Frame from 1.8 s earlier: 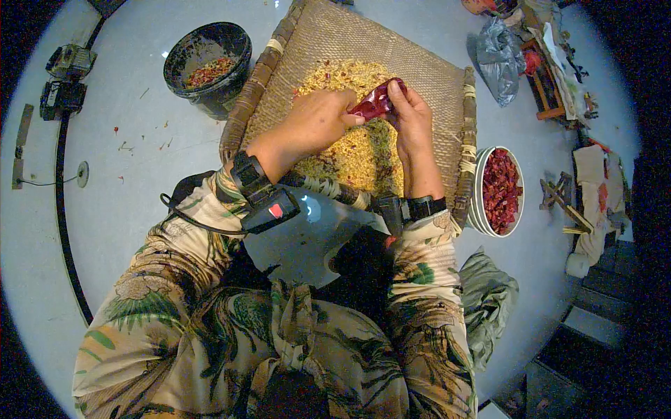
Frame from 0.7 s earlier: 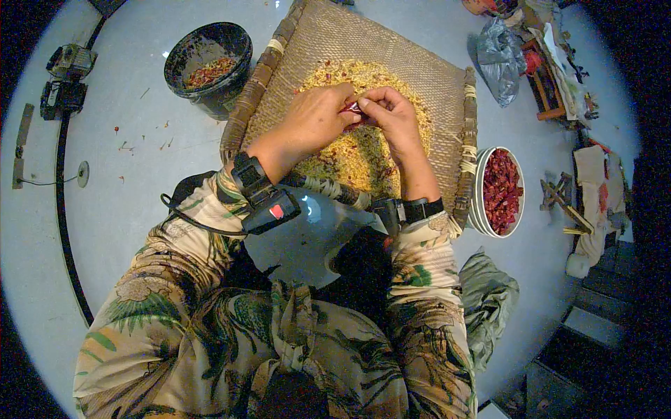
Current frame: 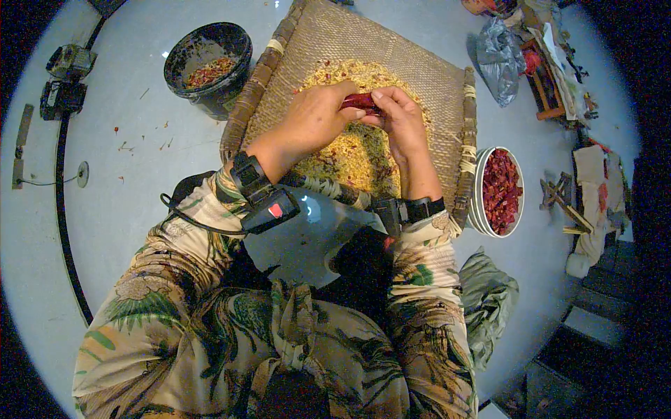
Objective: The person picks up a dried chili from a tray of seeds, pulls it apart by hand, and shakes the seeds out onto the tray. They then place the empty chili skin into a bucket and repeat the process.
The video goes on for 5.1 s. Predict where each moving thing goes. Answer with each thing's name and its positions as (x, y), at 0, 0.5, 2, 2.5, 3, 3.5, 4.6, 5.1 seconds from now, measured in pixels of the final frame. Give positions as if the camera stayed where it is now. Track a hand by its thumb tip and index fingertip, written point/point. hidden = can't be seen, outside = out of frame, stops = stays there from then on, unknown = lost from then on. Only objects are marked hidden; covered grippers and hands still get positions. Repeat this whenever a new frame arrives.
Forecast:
left hand: (358, 112)/(354, 98) (362, 108)/(355, 99) (365, 107)/(357, 98) (369, 119)/(357, 96) (363, 113)/(357, 97) (367, 114)/(359, 102) (355, 101)/(348, 102) (359, 103)/(350, 100)
right hand: (377, 93)/(372, 95) (390, 85)/(379, 89) (385, 89)/(373, 91) (365, 95)/(365, 102) (362, 98)/(359, 94) (369, 94)/(365, 100) (364, 97)/(361, 95) (371, 93)/(367, 97)

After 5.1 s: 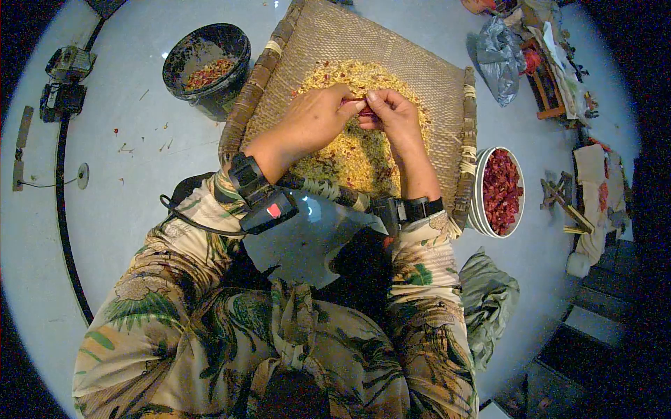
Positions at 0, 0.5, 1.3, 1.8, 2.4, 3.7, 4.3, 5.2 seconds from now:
right hand: (370, 94)/(366, 98) (376, 89)/(368, 98) (384, 87)/(371, 92) (365, 97)/(362, 104) (374, 91)/(365, 98) (364, 96)/(362, 108) (365, 95)/(360, 92) (355, 109)/(355, 101)

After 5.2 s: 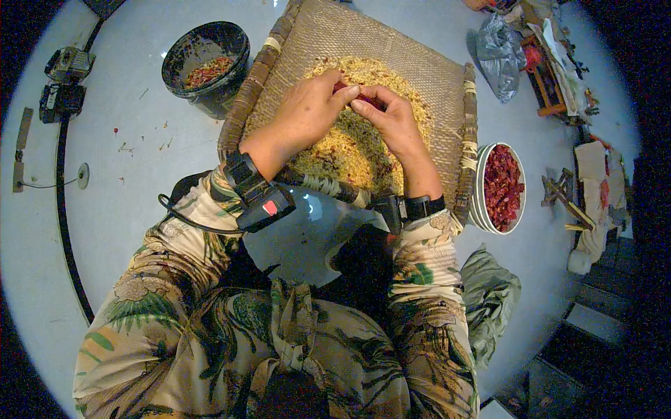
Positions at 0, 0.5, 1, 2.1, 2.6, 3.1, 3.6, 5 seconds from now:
dark red dried chili: (360, 96) (352, 102) (356, 101) (351, 108) (349, 108) (355, 104) (352, 103) (349, 98)
left hand: (355, 91)/(340, 91) (353, 92)/(340, 87) (356, 88)/(345, 87) (353, 89)/(339, 91) (351, 87)/(348, 94) (353, 74)/(354, 91) (347, 73)/(346, 90) (341, 75)/(345, 95)

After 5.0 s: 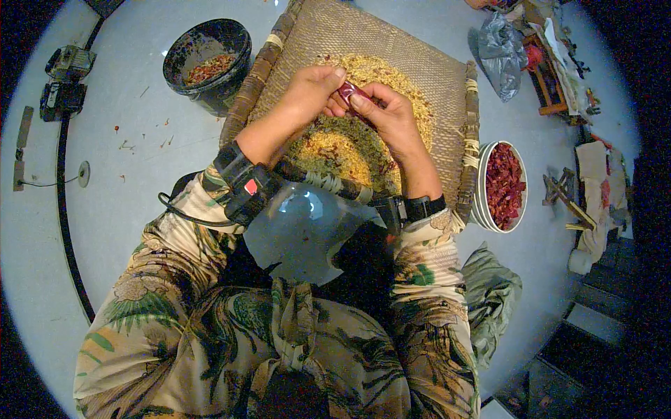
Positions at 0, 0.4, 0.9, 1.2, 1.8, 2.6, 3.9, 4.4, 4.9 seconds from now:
dark red dried chili: (352, 94) (352, 93) (349, 99) (350, 113) (338, 126) (331, 126) (315, 133) (321, 132) (319, 128)
left hand: (344, 71)/(348, 91) (344, 72)/(347, 88) (345, 93)/(341, 95) (341, 105)/(338, 108) (336, 129)/(335, 122) (324, 124)/(321, 119) (314, 120)/(308, 120) (319, 134)/(313, 127) (314, 128)/(310, 119)
right hand: (353, 98)/(352, 101) (353, 98)/(353, 100) (345, 107)/(342, 103) (343, 120)/(342, 115) (348, 138)/(348, 132) (325, 138)/(331, 131) (317, 148)/(328, 130) (327, 144)/(332, 137) (328, 140)/(329, 133)

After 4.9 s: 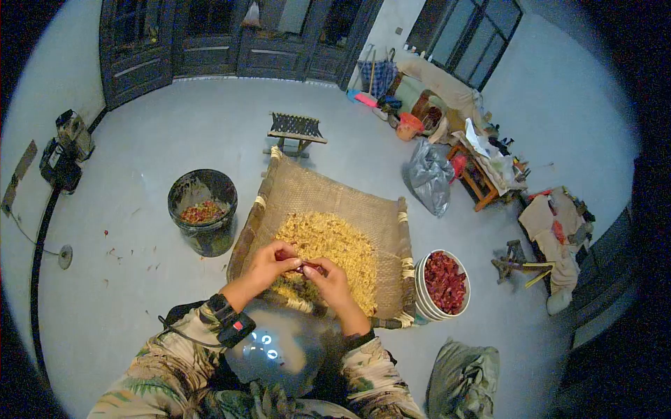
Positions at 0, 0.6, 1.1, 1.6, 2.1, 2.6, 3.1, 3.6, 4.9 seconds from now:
left hand: (298, 263)/(295, 257) (299, 263)/(297, 259) (293, 258)/(291, 252) (299, 263)/(297, 258) (298, 255)/(298, 257) (297, 249)/(295, 247) (291, 249)/(289, 244) (293, 251)/(290, 250) (299, 260)/(295, 250)
right hand: (307, 269)/(306, 266) (306, 268)/(306, 264) (307, 270)/(314, 260) (316, 267)/(322, 267) (315, 263)/(316, 266) (317, 256)/(316, 257) (307, 261)/(310, 257) stops

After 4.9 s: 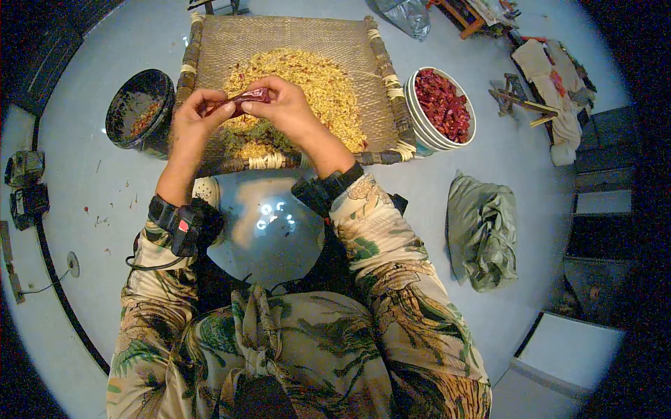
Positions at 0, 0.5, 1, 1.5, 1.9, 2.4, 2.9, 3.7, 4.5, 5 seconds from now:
right hand: (245, 108)/(248, 93) (239, 112)/(241, 92) (243, 106)/(245, 100) (239, 109)/(241, 102) (249, 98)/(250, 93) (259, 84)/(259, 77) (251, 98)/(253, 91) (248, 103)/(253, 90) (247, 112)/(251, 101) (239, 109)/(244, 94)

